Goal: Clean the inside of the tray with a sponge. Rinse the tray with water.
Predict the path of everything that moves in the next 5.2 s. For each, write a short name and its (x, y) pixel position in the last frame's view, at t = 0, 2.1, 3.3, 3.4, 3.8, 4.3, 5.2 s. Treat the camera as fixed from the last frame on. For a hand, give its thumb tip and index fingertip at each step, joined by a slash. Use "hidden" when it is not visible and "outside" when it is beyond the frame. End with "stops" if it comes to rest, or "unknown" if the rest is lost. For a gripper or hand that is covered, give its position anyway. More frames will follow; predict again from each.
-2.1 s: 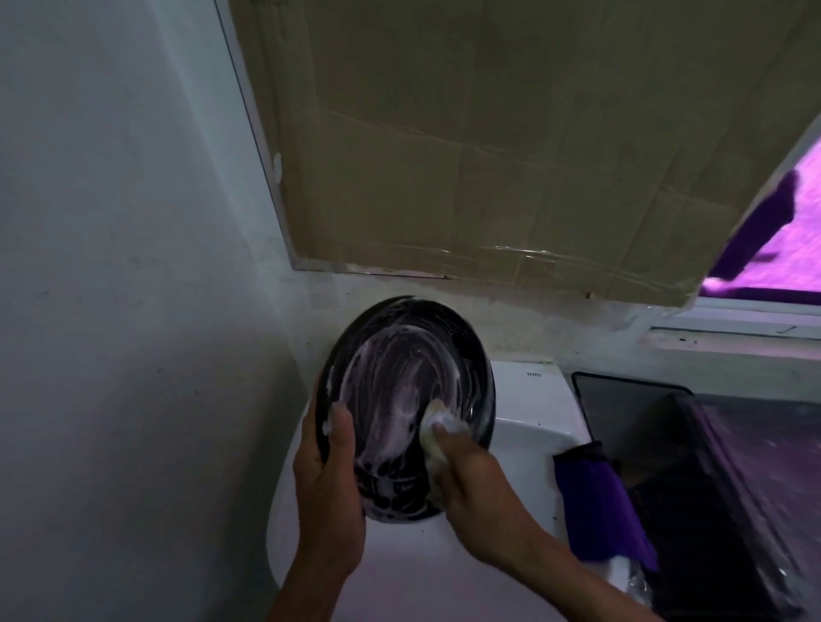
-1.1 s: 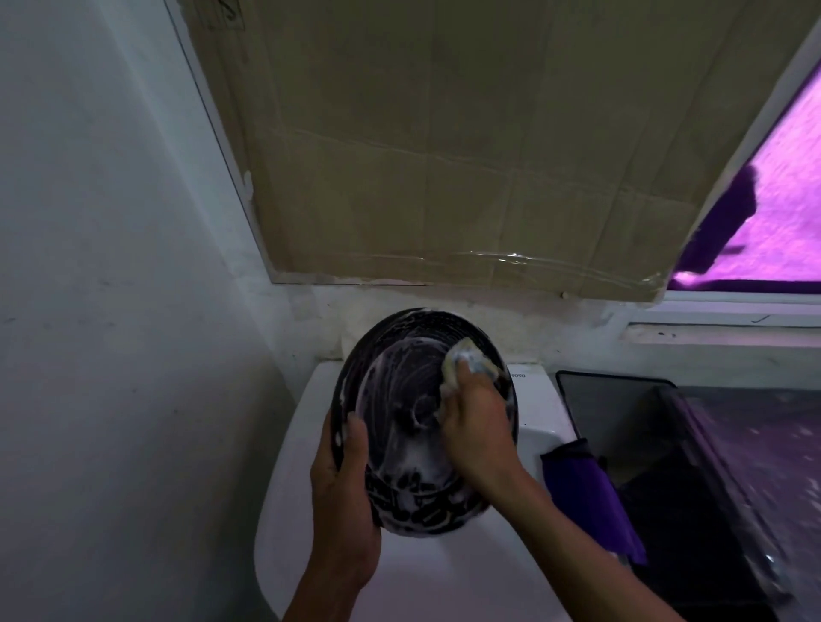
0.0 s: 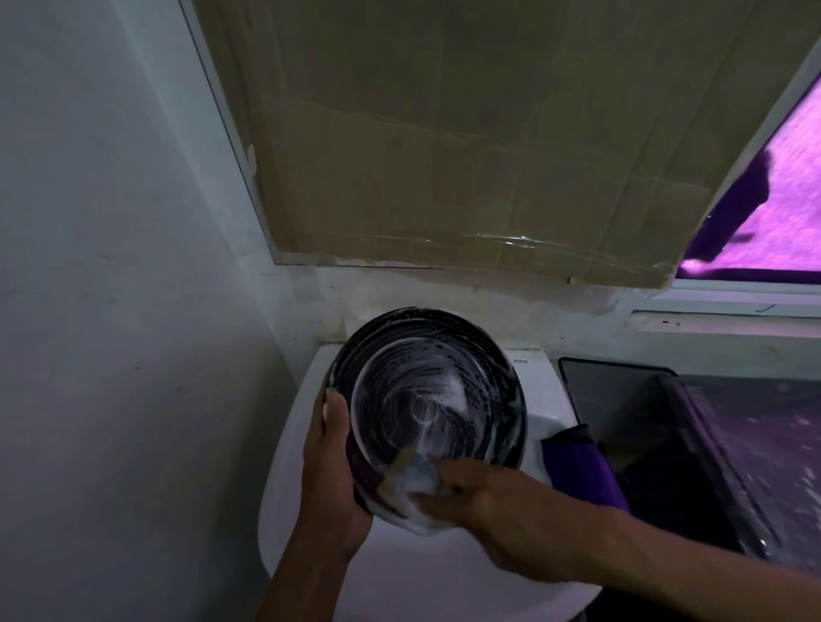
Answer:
round black tray: (426, 418) (406, 498) (423, 509) (428, 507) (438, 496) (429, 496) (421, 494)
blue and yellow sponge: (410, 481) (505, 380) stops
left hand: (339, 393)/(369, 376) (341, 490)/(340, 486) (361, 480)/(365, 474) (369, 475)/(377, 468) (388, 451)/(359, 443) (470, 446)/(455, 415) (363, 488)/(371, 487)
right hand: (455, 502)/(405, 491) (454, 407)/(444, 409) (434, 438)/(431, 429) (449, 437)/(451, 446) (486, 457)/(480, 459) (485, 451)/(477, 452) (470, 446)/(468, 440)

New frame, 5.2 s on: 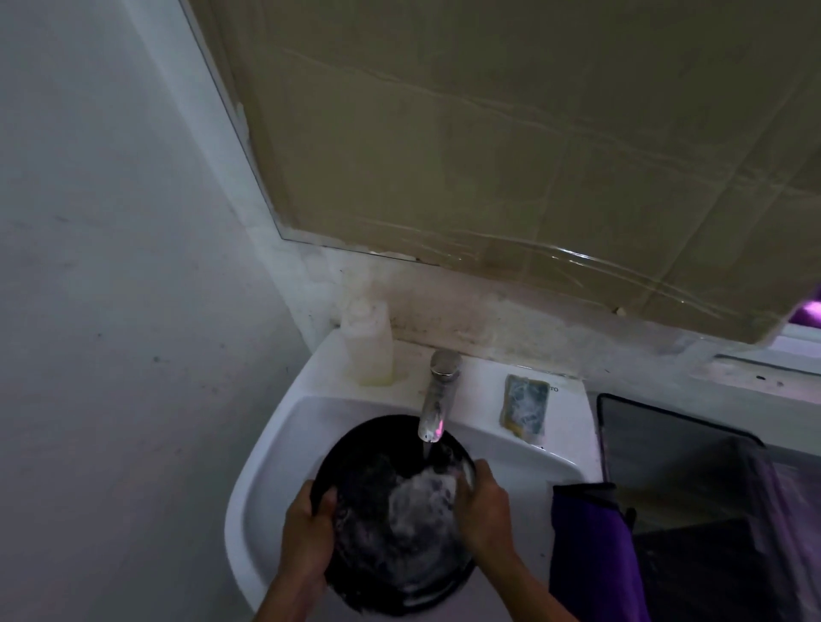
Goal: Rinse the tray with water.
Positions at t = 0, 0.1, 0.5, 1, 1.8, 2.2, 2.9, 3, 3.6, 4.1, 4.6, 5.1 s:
round black tray: (395, 514) (387, 517) (384, 529) (385, 534) (393, 490) (376, 489) (386, 482) (384, 483) (356, 477) (348, 490) (359, 500) (414, 515)
left hand: (334, 493)/(342, 494) (326, 507)/(332, 510) (314, 511)/(322, 521) (316, 512)/(318, 486) (366, 459)/(338, 435) (432, 479)/(415, 464) (429, 557)/(422, 528) (405, 552)/(400, 521) (320, 528)/(306, 508) (346, 550)/(298, 519) (361, 576)/(341, 537) (374, 516)/(337, 511)
right hand: (463, 473)/(464, 466) (452, 468)/(454, 448) (349, 497)/(361, 455) (376, 513)/(377, 461) (458, 478)/(451, 477) (444, 470)/(434, 467) (443, 451)/(439, 459) (439, 444)/(434, 458) (395, 416)/(407, 425) (405, 456)/(393, 467) (407, 443)/(401, 449) (466, 488)/(453, 485)

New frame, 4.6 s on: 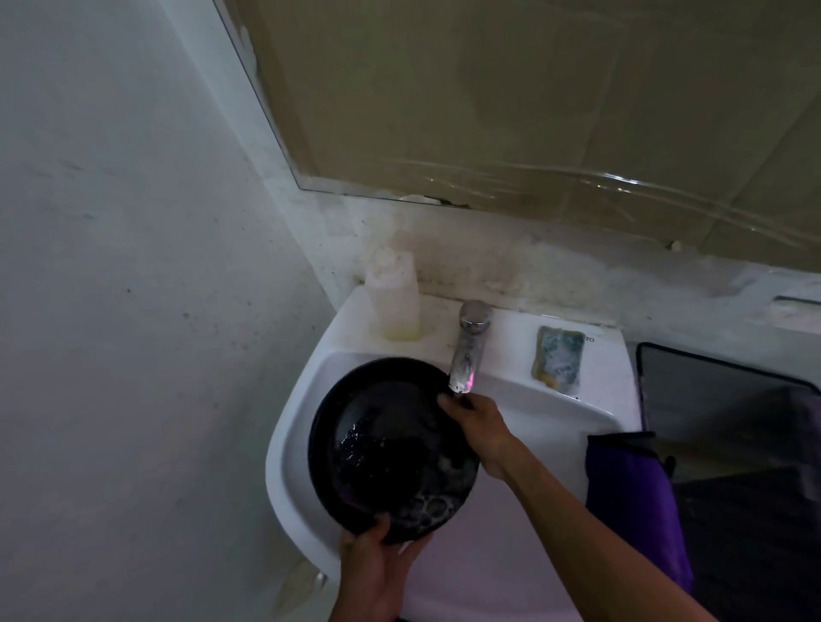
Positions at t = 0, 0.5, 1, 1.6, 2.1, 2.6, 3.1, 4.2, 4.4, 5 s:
round black tray: (393, 450) (447, 464) (460, 461) (461, 502) (450, 479) (428, 449) (390, 444) (458, 464) (463, 478) (508, 483)
left hand: (398, 519)/(377, 484) (407, 465)/(372, 461) (512, 427)/(490, 398) (463, 418)/(457, 403) (406, 409)/(385, 424) (362, 417)/(364, 446) (343, 467)/(337, 478) (392, 460)/(398, 456) (394, 473)/(401, 460) (466, 482)/(460, 466)
right hand: (438, 396)/(432, 402) (500, 438)/(486, 435) (522, 421)/(508, 444) (525, 469)/(513, 462) (520, 485)/(508, 466) (492, 419)/(476, 413) (438, 381)/(438, 399) (517, 411)/(509, 421) (525, 423)/(521, 446) (545, 429)/(558, 455)

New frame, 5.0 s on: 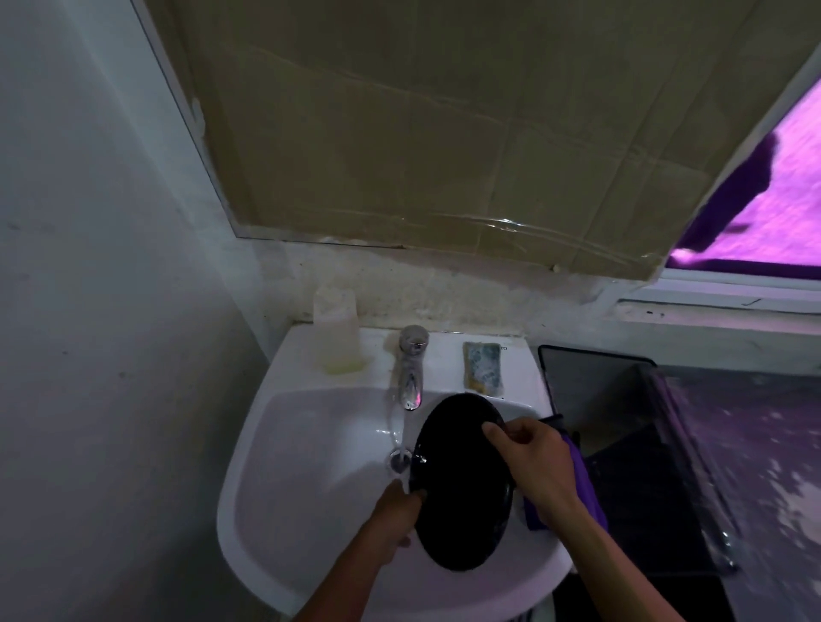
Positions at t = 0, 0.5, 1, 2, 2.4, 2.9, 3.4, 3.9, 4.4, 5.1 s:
round black tray: (462, 481) (506, 445) (518, 409) (370, 376) (359, 372) (325, 405) (327, 459) (339, 448) (332, 450) (321, 442)
left hand: (425, 492)/(414, 480) (437, 441)/(416, 423) (446, 408)/(437, 381) (288, 408)/(289, 387) (293, 417)/(297, 408) (274, 471)/(277, 458) (316, 516)/(307, 504) (317, 503)/(315, 495) (315, 525)/(298, 502) (269, 506)/(252, 478)
right hand: (487, 423)/(499, 443) (564, 436)/(567, 426) (596, 415)/(609, 407) (408, 427)/(400, 447) (410, 408)/(422, 436) (398, 438)/(408, 448) (404, 439)/(393, 438) (393, 442)/(391, 443) (386, 411)/(381, 422) (431, 364)/(436, 326)

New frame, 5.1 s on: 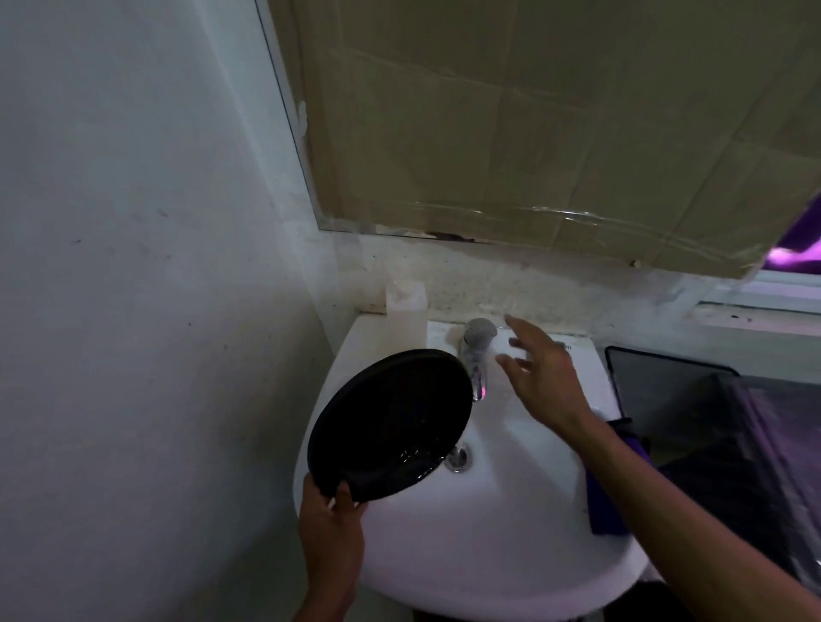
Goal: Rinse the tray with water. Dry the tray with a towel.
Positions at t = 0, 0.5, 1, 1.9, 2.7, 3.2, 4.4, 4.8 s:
round black tray: (390, 425) (402, 415) (417, 420) (508, 433) (498, 476) (567, 490) (661, 508) (645, 491)
purple towel with black trim: (613, 487) (613, 487) (613, 487) (613, 487) (636, 462) (576, 485) (604, 441) (561, 368)
left hand: (343, 480)/(328, 452) (346, 465)/(337, 442) (357, 466)/(346, 440) (452, 456)/(450, 430) (465, 488)/(451, 461) (496, 466)/(504, 441) (640, 562)/(544, 446) (617, 519)/(536, 424)
right hand: (501, 356)/(506, 319) (510, 365)/(475, 350) (523, 400)/(491, 367) (621, 432)/(623, 407) (627, 477)/(637, 451) (573, 527)/(560, 447) (555, 444)/(591, 389) (515, 382)/(553, 318)

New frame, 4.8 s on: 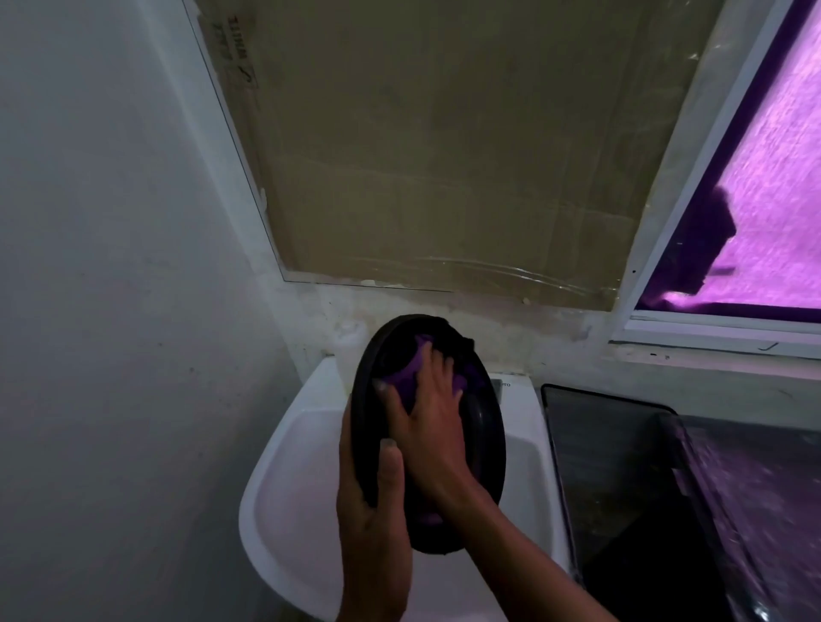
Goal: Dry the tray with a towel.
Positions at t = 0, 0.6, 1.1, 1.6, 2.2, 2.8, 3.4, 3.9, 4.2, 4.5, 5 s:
round black tray: (427, 433) (433, 439) (432, 431) (433, 420) (425, 397) (398, 380) (382, 362) (374, 370) (379, 380) (391, 394) (351, 376)
purple towel with black trim: (428, 372) (398, 386) (461, 380) (392, 408) (493, 404) (408, 456) (460, 365) (431, 385) (407, 351) (379, 369) (427, 366)
left hand: (391, 444)/(360, 389) (360, 410)/(372, 375) (391, 415)/(384, 376) (340, 388)/(389, 373) (379, 383)/(381, 353) (358, 363)/(351, 341) (340, 345)/(350, 320) (345, 364)/(333, 330) (341, 359)/(336, 333) (325, 359)/(341, 345) (281, 356)/(289, 337)
right hand: (379, 376)/(422, 332) (392, 425)/(371, 370) (438, 387)/(445, 345) (390, 447)/(357, 399) (509, 438)/(485, 407) (403, 480)/(383, 424) (464, 410)/(447, 368) (404, 374)/(383, 372) (372, 357)/(375, 315) (379, 424)/(345, 373) (442, 397)/(414, 362)

